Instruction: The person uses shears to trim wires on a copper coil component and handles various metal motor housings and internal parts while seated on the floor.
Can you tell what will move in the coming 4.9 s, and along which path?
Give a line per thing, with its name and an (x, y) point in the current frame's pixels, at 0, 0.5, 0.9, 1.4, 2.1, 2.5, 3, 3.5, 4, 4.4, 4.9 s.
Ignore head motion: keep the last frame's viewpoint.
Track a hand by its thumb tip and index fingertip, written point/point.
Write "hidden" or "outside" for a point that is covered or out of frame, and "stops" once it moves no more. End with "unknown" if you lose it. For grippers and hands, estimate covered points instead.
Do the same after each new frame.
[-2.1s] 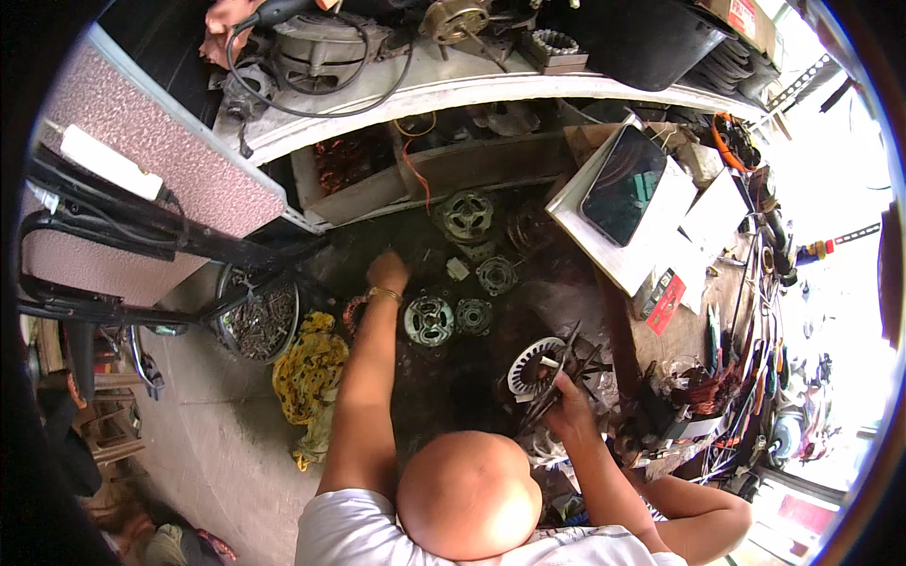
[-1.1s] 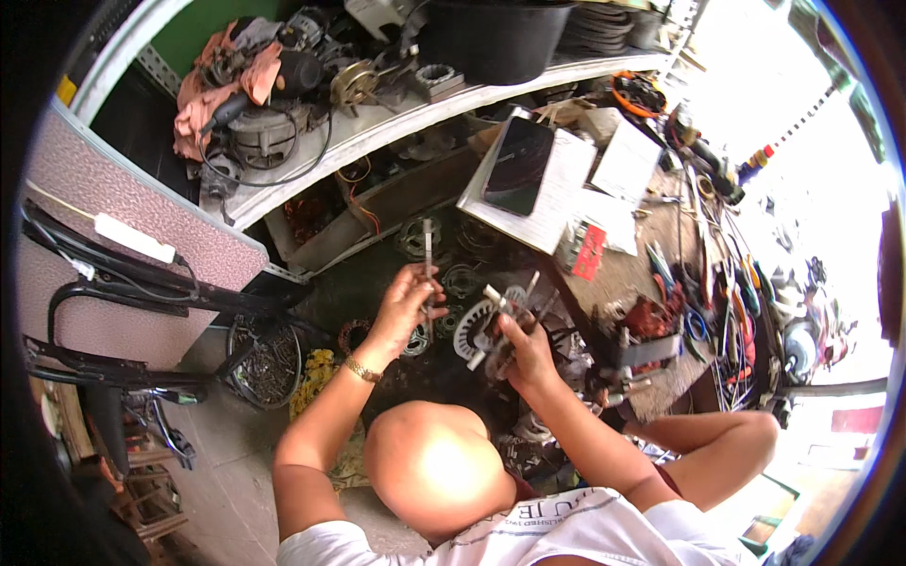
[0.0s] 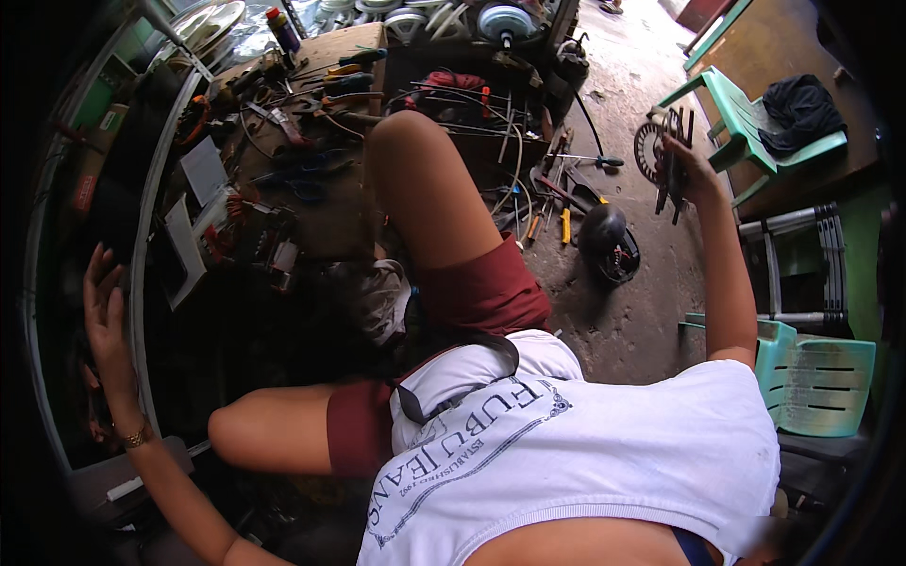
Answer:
white slotted ring with metal plates and rods: (661, 156) (644, 222) (638, 226) (625, 241) hidden hidden hidden hidden hidden hidden hidden
small silver motor end cover: (258, 324) (258, 324) (258, 324) (258, 324) (258, 324) (258, 324) (258, 324) (258, 324) (272, 312) (255, 343) (232, 392)
left hand: (114, 288)/(100, 249) (116, 329)/(115, 308) (115, 347)/(118, 326) (110, 349)/(110, 329) (124, 362)/(121, 346) (208, 396)/(206, 392) (283, 356)/(271, 350) (267, 329)/(258, 321) (280, 315)/(265, 323) (257, 342)/(264, 341) (264, 343)/(243, 354)
right hand: (666, 135)/(660, 137) (644, 217)/(654, 220) (641, 218)/(644, 227) (615, 242)/(625, 240) (619, 253)/(626, 232) (664, 145)/(665, 133) (410, 43)/(398, 37) (438, 51)/(428, 47) (421, 73)/(411, 72) (425, 87)/(417, 84) (426, 92)/(407, 94)

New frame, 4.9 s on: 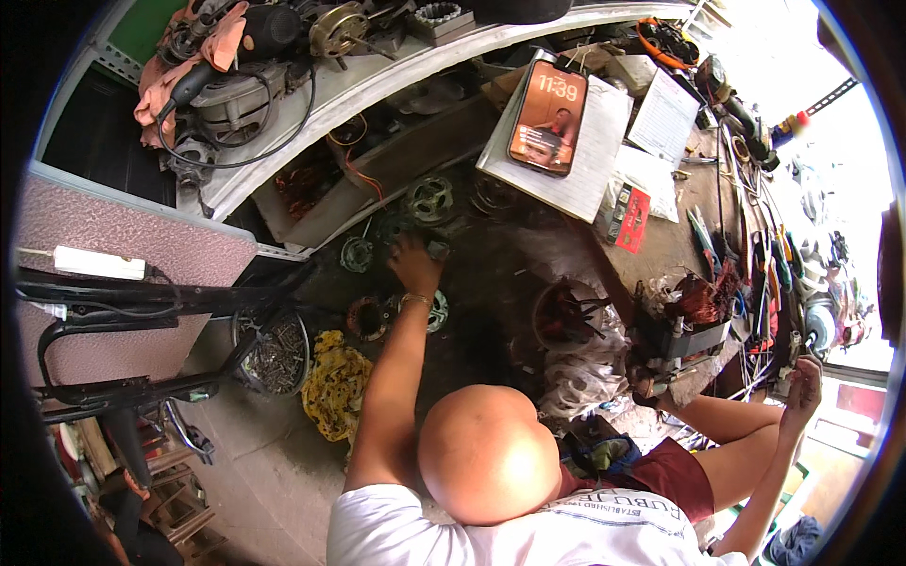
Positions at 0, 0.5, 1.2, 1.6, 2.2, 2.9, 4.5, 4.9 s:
small transformer with yellow coil: (439, 250) (443, 253) (718, 493) (741, 501) (700, 532) (660, 503) hidden hidden
steel motor with brass shaft and rusty bracket: (430, 310) (430, 310) hidden hidden hidden hidden (425, 293) (396, 283)
left hand: (439, 253)/(406, 232) (446, 273)/(429, 242) (702, 541)/(732, 474) (750, 498)/(742, 480) (777, 459)/(798, 369) (240, 279)/(307, 187) (402, 296)/(419, 304) (369, 291)/(406, 291)
right hand: (799, 378)/(798, 366) (799, 414)/(802, 405) (701, 532)/(764, 495) (727, 532)/(780, 509) (704, 527)/(708, 532) (653, 510)/(664, 509) (777, 445)/(786, 441) (776, 445)/(785, 442)

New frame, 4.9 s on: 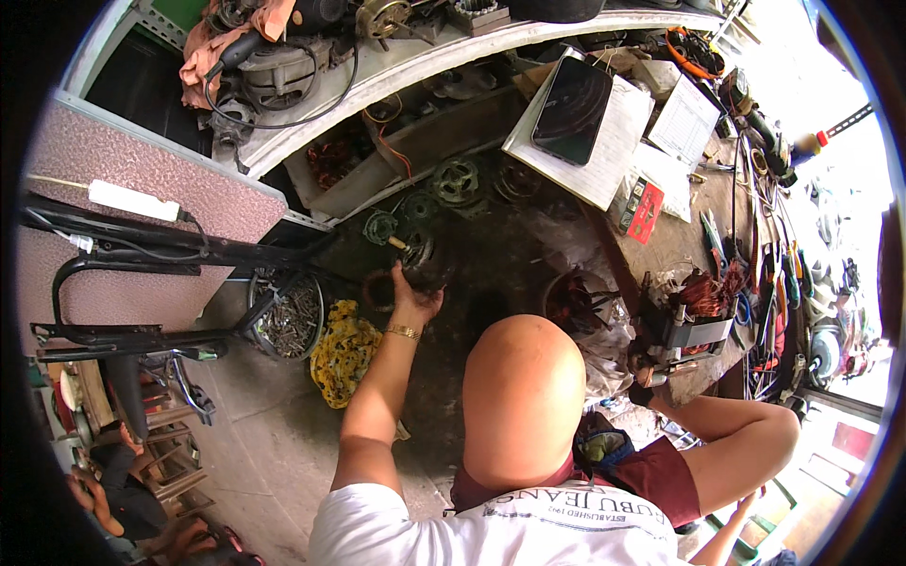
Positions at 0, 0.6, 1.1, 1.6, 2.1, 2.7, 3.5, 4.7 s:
steel motor with brass shaft and rusty bracket: (420, 259) (611, 85) (759, 552) outside (665, 545) (660, 525) (661, 526) hidden
left hand: (394, 260)/(430, 266) (366, 80)/(505, 30) outside/(788, 533) (852, 349)/(855, 318) (794, 240)/(790, 214) (732, 216)/(729, 192) (691, 193)/(689, 173) (346, 234)/(346, 222)
right hand: (767, 475)/(776, 474) (824, 458)/(839, 439) (753, 552)/(770, 523) outside/(681, 565) (669, 559)/(667, 544) (661, 534)/(650, 538) (661, 536)/(641, 543) (705, 507)/(709, 518)

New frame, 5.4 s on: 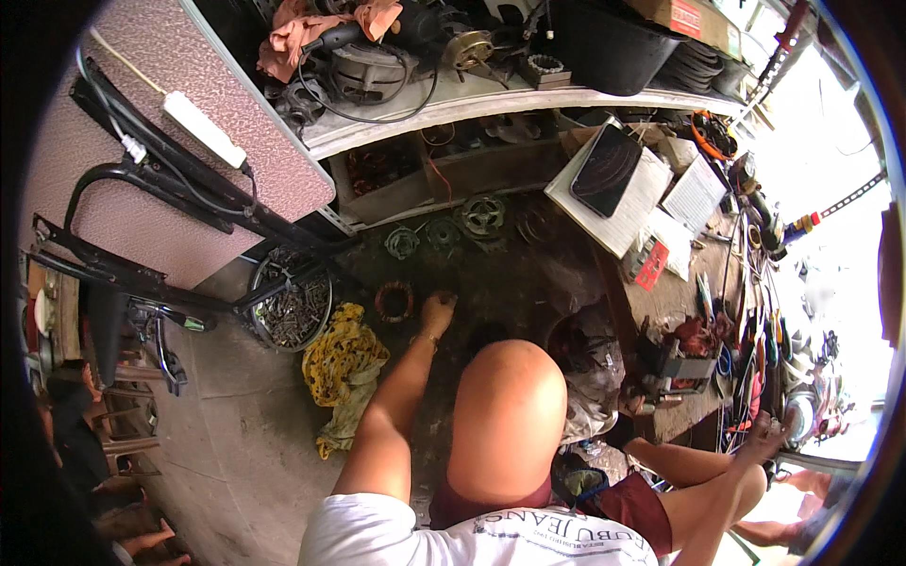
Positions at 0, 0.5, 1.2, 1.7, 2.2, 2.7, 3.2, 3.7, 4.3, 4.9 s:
small silver motor end cover: (402, 242) (402, 242) (400, 235) (428, 225) (458, 1) hidden hidden hidden hidden hidden
small dark gray motor end cover: (442, 233) (424, 242) (396, 251) (420, 248) (447, 8) hidden hidden hidden hidden hidden
brass-colored motor housing with rotor: (538, 224) (538, 224) (538, 224) (538, 224) (538, 224) (538, 224) (531, 228) (520, 247) (460, 262) (443, 256)
left hand: (453, 296)/(448, 295) (426, 251)/(422, 258) (401, 254)/(381, 257) (403, 253)/(402, 231) outside (463, 72)/(441, 44) (546, 236)/(531, 230) (509, 254)/(522, 260) (420, 282)/(478, 273) (410, 275)/(455, 259)
right hand: (767, 414)/(792, 408) (700, 386)/(724, 368) (701, 417)/(724, 404) (701, 387)/(724, 370) (698, 382)/(723, 358) (701, 381)/(723, 363) (697, 397)/(721, 386) (699, 398)/(720, 388) (694, 390)/(722, 378) (701, 389)/(722, 376)

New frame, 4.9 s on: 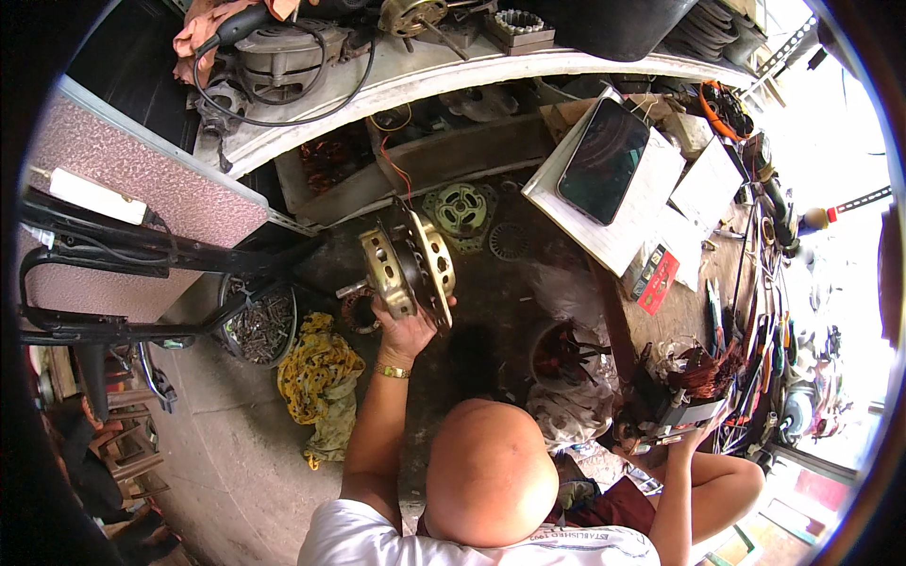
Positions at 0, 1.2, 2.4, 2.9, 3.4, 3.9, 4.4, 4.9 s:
greenish silver motor housing with flange: (460, 211) (460, 211) (460, 211) (460, 211) (458, 209) (488, 248) (486, 257) (485, 257)
white slotted plastic ring: (508, 241) (508, 241) (508, 241) (495, 300) (484, 270) hidden hidden hidden
left hand: (370, 292)/(424, 267) (521, 232)/(513, 216) (493, 297)/(467, 287) (494, 297)/(482, 280) (467, 217)/(455, 220) (486, 262)/(467, 246) (489, 269)/(487, 266) (480, 259)/(493, 265)
right hand: (702, 401)/(725, 386) (700, 412)/(720, 400) (694, 400)/(715, 385) (686, 406)/(720, 392) (691, 408)/(722, 396) (690, 406)/(718, 392) (691, 392)/(714, 376) (684, 397)/(711, 374)

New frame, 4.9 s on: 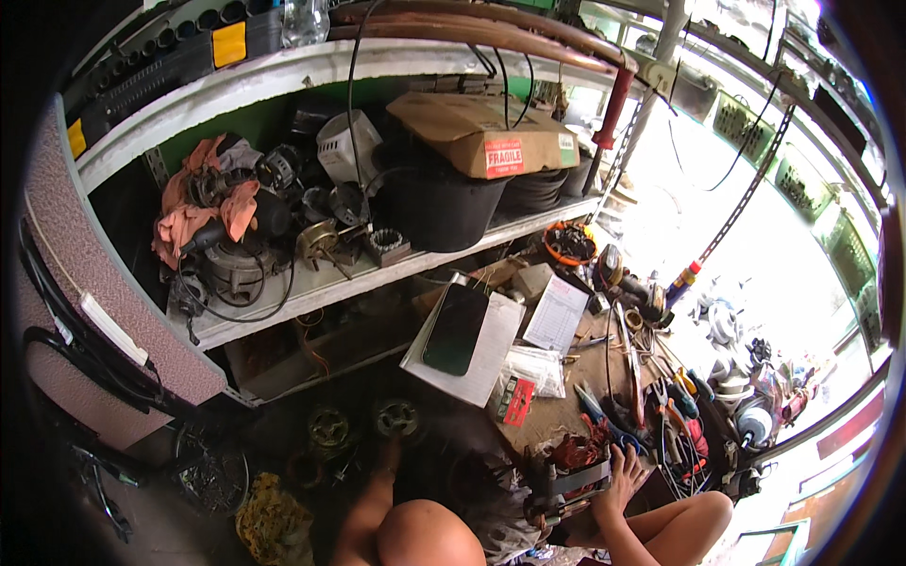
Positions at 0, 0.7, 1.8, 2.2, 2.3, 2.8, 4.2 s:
greenish silver motor housing with flange: (396, 419) (365, 408) (455, 441) (403, 381) (408, 370) (369, 357) (395, 415)
white slotted plastic ring: hidden (378, 456) (477, 563) (760, 503) (782, 523) outside hidden
left hand: (395, 423)/(408, 426) (339, 422)/(374, 432) (393, 492)/(511, 443) (357, 417)/(394, 391) (357, 414)/(397, 386) (341, 402)/(381, 361) (398, 405)/(408, 402)
right hand: (600, 475)/(617, 448) (599, 477)/(625, 441) outside (771, 521)/(765, 511) (776, 537)/(773, 531) outside outside

